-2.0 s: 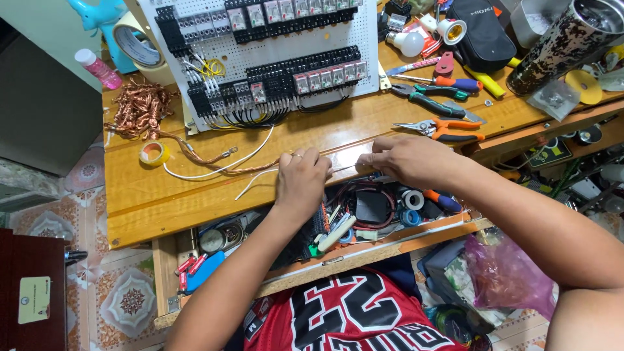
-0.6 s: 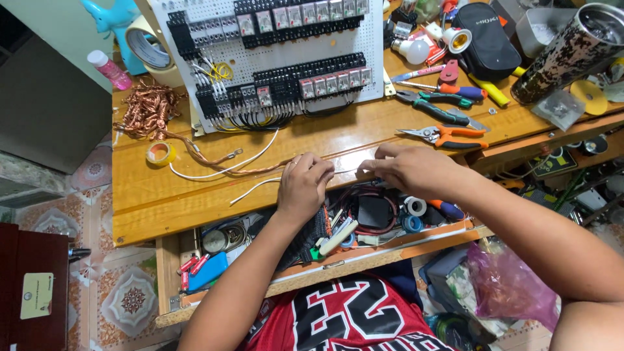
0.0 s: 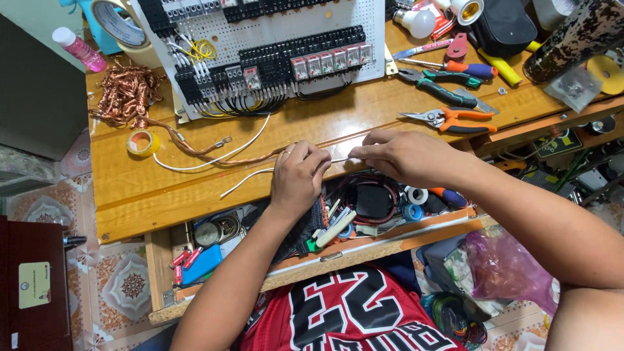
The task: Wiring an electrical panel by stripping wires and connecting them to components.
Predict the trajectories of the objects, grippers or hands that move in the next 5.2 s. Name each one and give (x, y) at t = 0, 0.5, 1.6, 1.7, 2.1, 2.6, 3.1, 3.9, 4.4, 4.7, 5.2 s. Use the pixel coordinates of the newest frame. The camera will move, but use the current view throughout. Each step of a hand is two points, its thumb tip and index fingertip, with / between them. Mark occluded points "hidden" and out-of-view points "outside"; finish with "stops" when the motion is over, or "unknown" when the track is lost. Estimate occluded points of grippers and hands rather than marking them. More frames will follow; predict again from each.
right hand: (370, 161)/(359, 158) (360, 163)/(350, 161) (360, 163)/(350, 161) (362, 163)/(351, 161) (366, 161)/(355, 160) (363, 161)/(353, 160) (368, 160)/(357, 160) (378, 163)/(361, 161) (379, 158)/(364, 159) (380, 157)/(364, 157) (386, 153)/(372, 152)

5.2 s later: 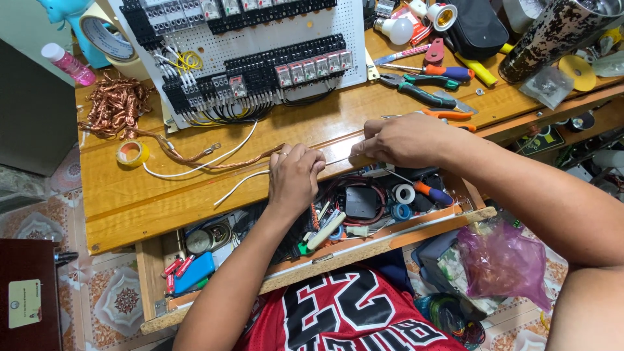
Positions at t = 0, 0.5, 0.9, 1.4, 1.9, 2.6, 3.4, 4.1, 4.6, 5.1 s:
right hand: (372, 154)/(359, 154) (379, 152)/(369, 151) (379, 146)/(371, 142) (369, 158)/(359, 154) (373, 159)/(363, 157) (369, 156)/(361, 154) (370, 157)/(364, 157) (362, 156)/(355, 156) stops

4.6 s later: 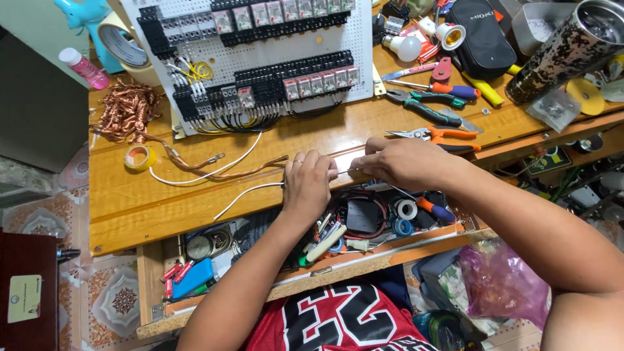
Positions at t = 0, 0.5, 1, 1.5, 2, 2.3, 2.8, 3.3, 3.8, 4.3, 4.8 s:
short white wire with stripped copper end: (268, 184) (269, 185) (268, 185) (267, 185) (267, 184) (267, 186) (267, 186) (266, 187) (267, 188) (243, 191) (290, 167)
white and grey utility knife: hidden hidden hidden hidden hidden hidden hidden hidden (392, 137) (363, 126) (390, 136)
left hand: (339, 172)/(330, 173) (339, 172)/(330, 173) (340, 172)/(331, 173) (339, 172)/(331, 171) (339, 172)/(331, 171) (338, 171)/(329, 171) (338, 170)/(329, 172) (337, 171)/(328, 172) (339, 167)/(338, 159) (319, 156)/(312, 156) (302, 161)/(304, 154)
right hand: (367, 171)/(360, 169) (367, 172)/(361, 170) (368, 173)/(360, 170) (368, 173)/(359, 170) (370, 172)/(362, 171) (371, 172)/(364, 169) (376, 170)/(367, 168) (380, 173)/(373, 170) (391, 134)/(372, 112) (367, 127)/(351, 109) (307, 159)/(296, 136)

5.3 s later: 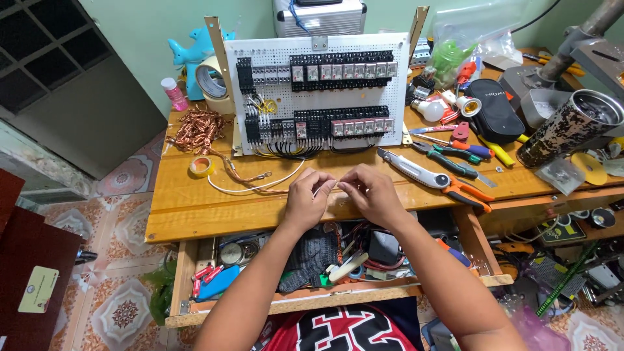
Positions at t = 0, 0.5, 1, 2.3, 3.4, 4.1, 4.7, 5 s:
left hand: (332, 179)/(332, 180) (330, 177)/(333, 178) (335, 178)/(337, 180) (334, 179)/(337, 176) (336, 188)/(337, 181) stops
right hand: (340, 184)/(342, 180) (329, 197)/(335, 200) (348, 178)/(348, 182) (342, 179)/(344, 181) (349, 161)/(346, 159) (338, 185)/(337, 180) (340, 188)/(338, 184) (340, 190)/(339, 187)

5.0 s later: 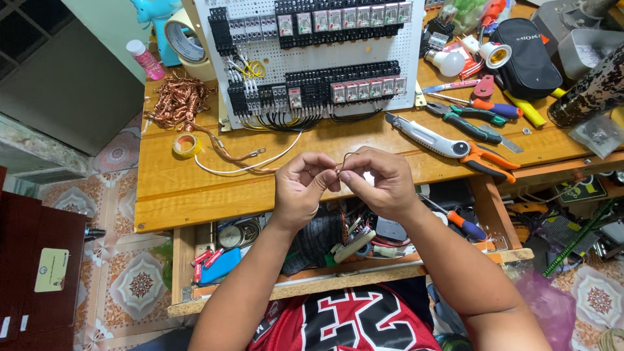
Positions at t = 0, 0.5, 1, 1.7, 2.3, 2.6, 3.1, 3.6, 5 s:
left hand: (336, 171)/(332, 163) (336, 170)/(334, 164) (339, 172)/(335, 163) (338, 171)/(336, 162) (337, 170)/(337, 164) (339, 171)/(336, 165) (339, 169)/(337, 165) (339, 169)/(339, 164) (334, 176)/(340, 182)

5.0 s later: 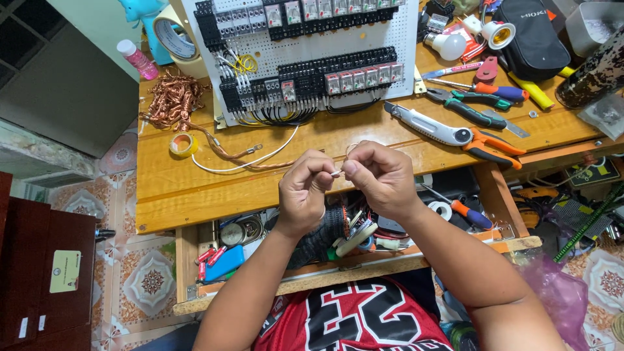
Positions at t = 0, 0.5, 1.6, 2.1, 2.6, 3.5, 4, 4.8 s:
short white wire with stripped copper end: (336, 174) (334, 177) (339, 161) (347, 173) (344, 173) (338, 174) (338, 174) (342, 168)
white and grey utility knife: (430, 127) (430, 127) (430, 127) (420, 121) (408, 166) hidden hidden hidden
left hand: (329, 172)/(336, 177) (327, 175)/(337, 181) (341, 162)/(337, 160) (346, 173)/(343, 171) (344, 173)/(341, 173) (335, 173)/(333, 172) (337, 173)/(334, 173) (343, 174)/(339, 170)
right hand: (345, 161)/(346, 169) (340, 166)/(341, 170) (397, 135)/(401, 130) (435, 135)/(434, 112) (412, 170)/(397, 149) (366, 179)/(358, 177) (360, 177)/(357, 175) (366, 177)/(355, 175)

